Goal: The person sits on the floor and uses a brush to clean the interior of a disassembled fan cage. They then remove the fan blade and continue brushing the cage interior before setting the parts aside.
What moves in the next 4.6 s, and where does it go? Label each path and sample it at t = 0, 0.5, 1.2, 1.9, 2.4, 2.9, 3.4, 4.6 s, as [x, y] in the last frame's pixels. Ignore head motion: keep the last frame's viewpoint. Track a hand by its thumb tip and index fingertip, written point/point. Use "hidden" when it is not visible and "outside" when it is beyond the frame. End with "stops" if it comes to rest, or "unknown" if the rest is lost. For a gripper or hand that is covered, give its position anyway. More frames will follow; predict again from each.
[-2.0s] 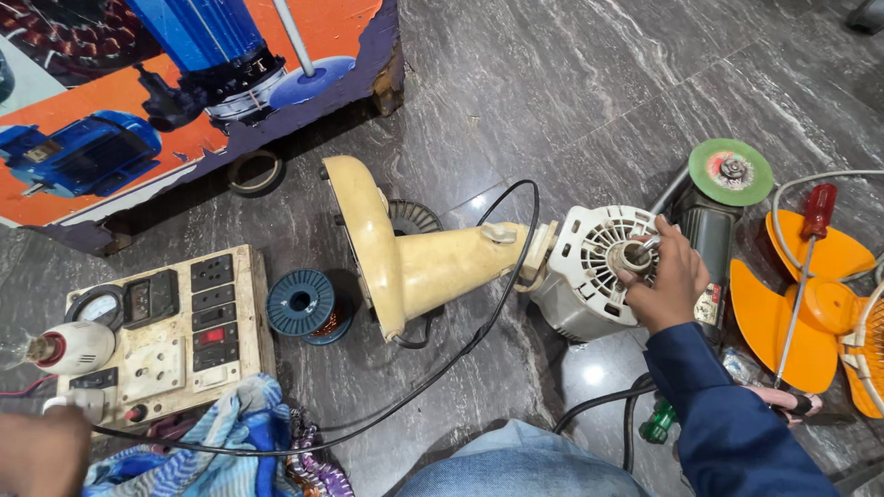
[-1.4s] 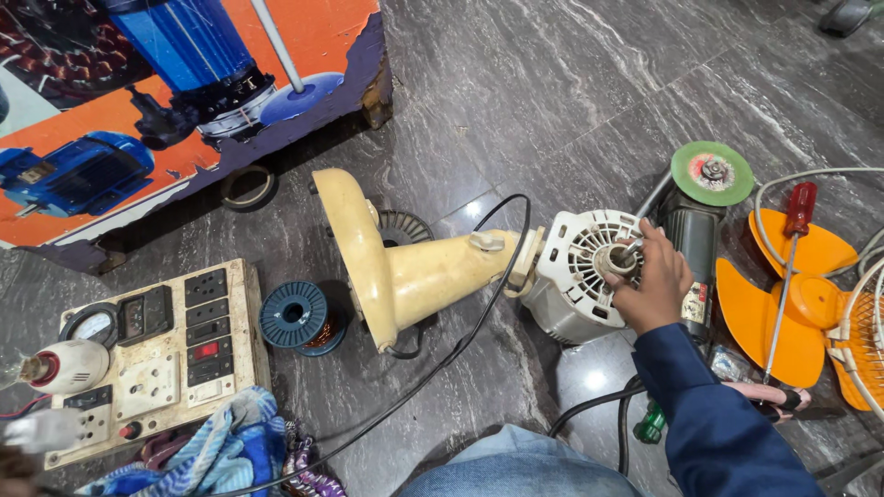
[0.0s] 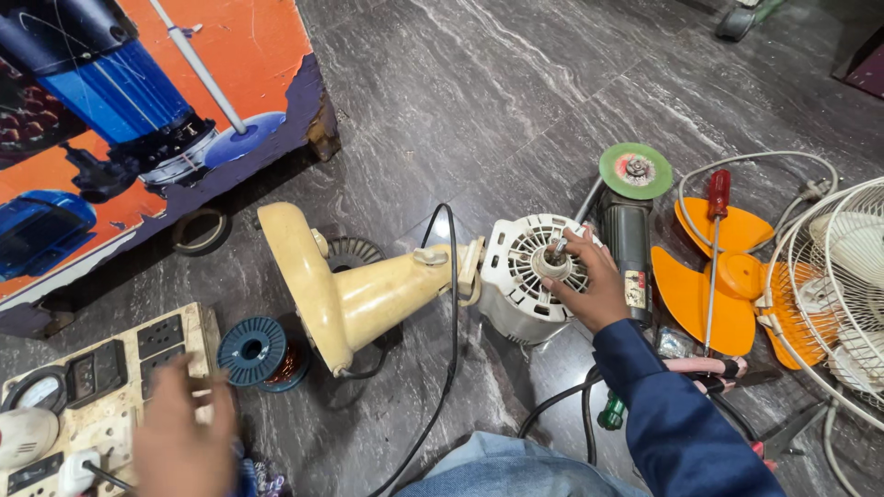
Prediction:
left hand: [228, 383]/[204, 359] [556, 247]/[561, 215] [564, 251]/[598, 209] [553, 255]/[587, 211] [557, 270]/[597, 245] [555, 273]/[592, 242] [553, 271]/[586, 214] [541, 279]/[528, 237]
right hand: [545, 284]/[558, 251] [546, 282]/[563, 247] [542, 280]/[562, 243] [544, 284]/[562, 248] [543, 280]/[564, 251] [541, 279]/[565, 247] [539, 280]/[562, 240] [662, 343]/[645, 323]

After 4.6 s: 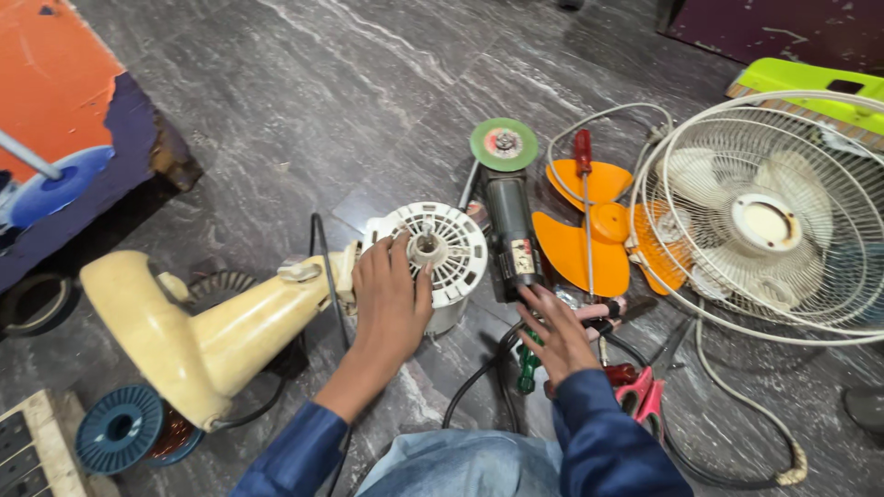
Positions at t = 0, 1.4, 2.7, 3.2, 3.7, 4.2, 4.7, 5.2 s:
white wire fan cage with solid hub and rim ring: [764, 224] [769, 242] [671, 333] [717, 341] [677, 339] [643, 323] [643, 318] [631, 316]
red-handled paintbrush: [617, 374] [617, 374] [617, 374] [617, 374] [617, 374] [588, 385] [597, 386] [565, 370]
white plastic star-shaped lock nut: hidden [756, 321] [655, 416] [741, 426] [681, 412] [639, 392] [640, 378] [613, 363]
left hand: [427, 270]/[405, 231] [691, 274]/[648, 247] [589, 369]/[542, 319] [607, 389]/[573, 331] [569, 419]/[591, 411] [514, 442]/[536, 439] [507, 404]/[528, 379] [540, 376]/[530, 358]
right hand: [555, 301]/[541, 286] [812, 403]/[795, 412] [766, 441]/[763, 444] [858, 447]/[854, 447] [815, 451]/[822, 460] [727, 459]/[747, 477] [714, 460]/[739, 480] [676, 442]/[657, 445]

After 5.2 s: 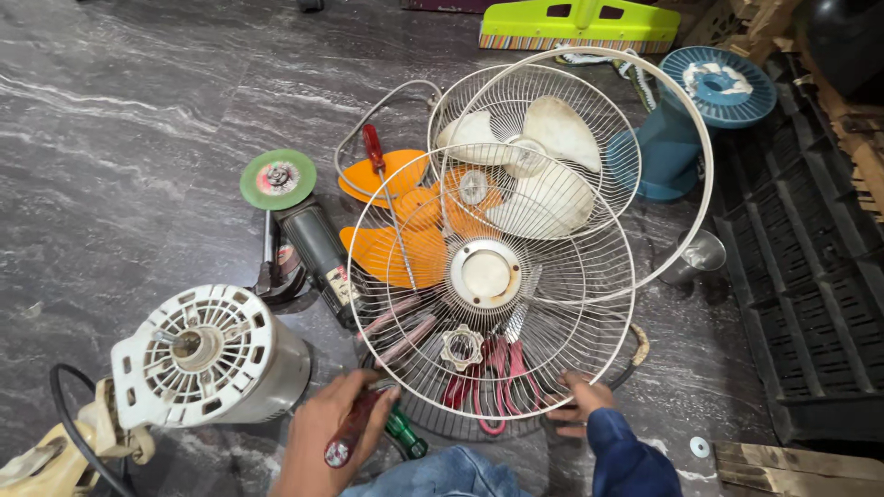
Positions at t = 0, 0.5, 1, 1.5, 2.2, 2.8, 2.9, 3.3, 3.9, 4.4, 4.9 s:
white wire fan cage with solid hub and rim ring: [488, 277] [489, 280] [474, 284] [468, 284] [469, 285] [465, 293] [463, 293] [448, 316] [467, 305] [461, 305] [458, 304]
red-handled paintbrush: [354, 421] [397, 395] [512, 299] [544, 333] [526, 332] [475, 228] [420, 219] [406, 348] [490, 388] [502, 335] [472, 301]
white plastic star-shaped lock nut: [461, 347] [455, 349] [432, 369] stops
left hand: [397, 399]/[384, 385] [423, 384]/[404, 377] [549, 281]/[535, 267] [542, 345]/[542, 304] [537, 342]/[546, 314] [502, 223]/[504, 193] [449, 222]/[441, 182] [417, 343]/[396, 293] [506, 375]/[517, 336] [513, 341]/[525, 300] [503, 319]/[502, 299]
right hand: [567, 367]/[558, 375] [582, 373]/[593, 356] [550, 390]/[571, 364] [543, 388]/[567, 360] [547, 387]/[572, 358] [550, 392]/[577, 361] [551, 395]/[578, 362] [552, 383]/[576, 358] [532, 388]/[567, 371] [535, 394]/[566, 372] [530, 387]/[562, 371]

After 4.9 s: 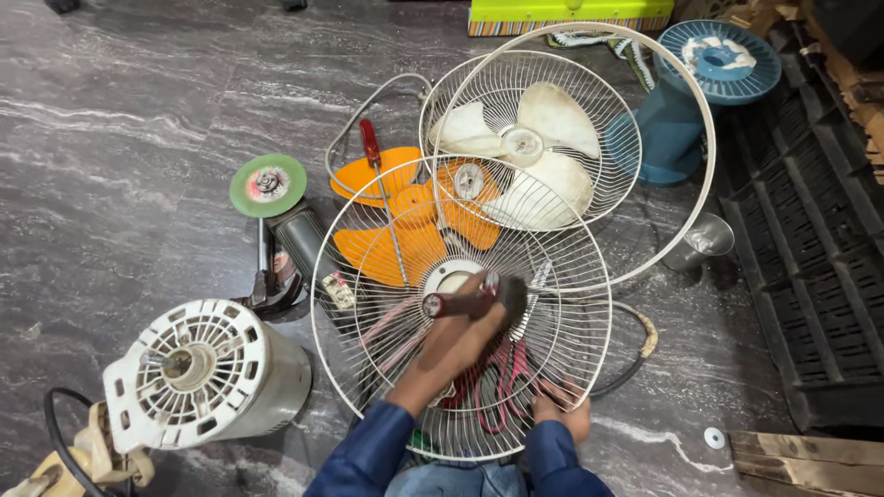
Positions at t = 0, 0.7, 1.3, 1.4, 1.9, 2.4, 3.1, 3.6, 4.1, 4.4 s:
red-handled paintbrush: [472, 300] [381, 301] [377, 306] [387, 312] [422, 301] [505, 287] [400, 314] [342, 334] [387, 374] [404, 382]
left hand: [504, 318]/[502, 296] [403, 290]/[389, 246] [409, 302]/[404, 265] [407, 309]/[398, 263] [430, 291]/[420, 239] [505, 297]/[513, 249] [403, 305]/[404, 268] [365, 325]/[358, 293] [400, 355]/[395, 321] [414, 364]/[406, 328]
right hand: [538, 382]/[570, 364] [498, 377]/[534, 294] [485, 407]/[501, 310] [485, 406]/[499, 309] [485, 407]/[498, 307] [472, 377]/[512, 315] [474, 371]/[511, 305] [473, 363]/[506, 294] stops

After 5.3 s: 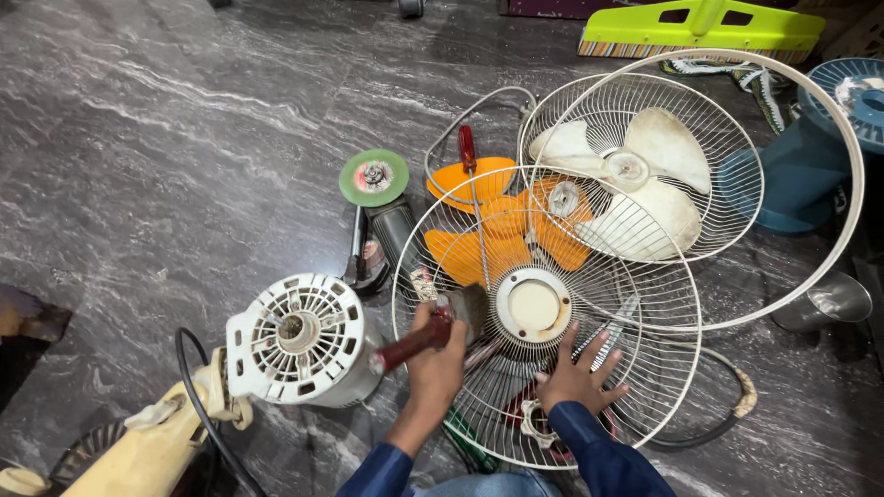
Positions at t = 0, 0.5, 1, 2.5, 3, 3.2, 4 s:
white wire fan cage with solid hub and rim ring: [537, 309] [539, 309] [543, 311] [551, 311] [541, 313] [540, 327] [535, 340]
red-handled paintbrush: [430, 334] [468, 347] [465, 331] [460, 364] [467, 357] [482, 367] [459, 302]
left hand: [472, 326]/[457, 308] [504, 363]/[488, 329] [488, 334]/[475, 314] [486, 369]/[479, 339] [471, 338]/[462, 296] [480, 358]/[473, 323] [479, 306]/[475, 269]
right hand: [538, 377]/[576, 323] [542, 377]/[572, 325] [542, 379]/[576, 330] [549, 375]/[583, 327] [539, 376]/[579, 327] [545, 409]/[582, 338] [546, 427]/[571, 332]

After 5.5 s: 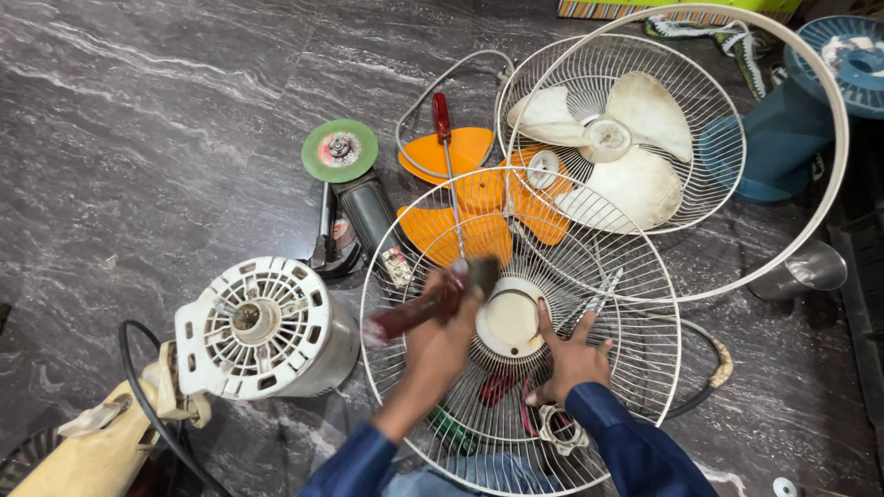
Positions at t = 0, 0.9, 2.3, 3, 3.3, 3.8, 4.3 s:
red-handled paintbrush: [435, 301] [463, 338] [424, 340] [484, 394] [456, 380] [468, 392] [482, 401]
left hand: [477, 305]/[470, 300] [452, 318]/[444, 284] [452, 341]/[453, 332] [475, 400]/[473, 364] [465, 368]/[473, 340] [506, 414]/[494, 378] [478, 380]/[482, 385]

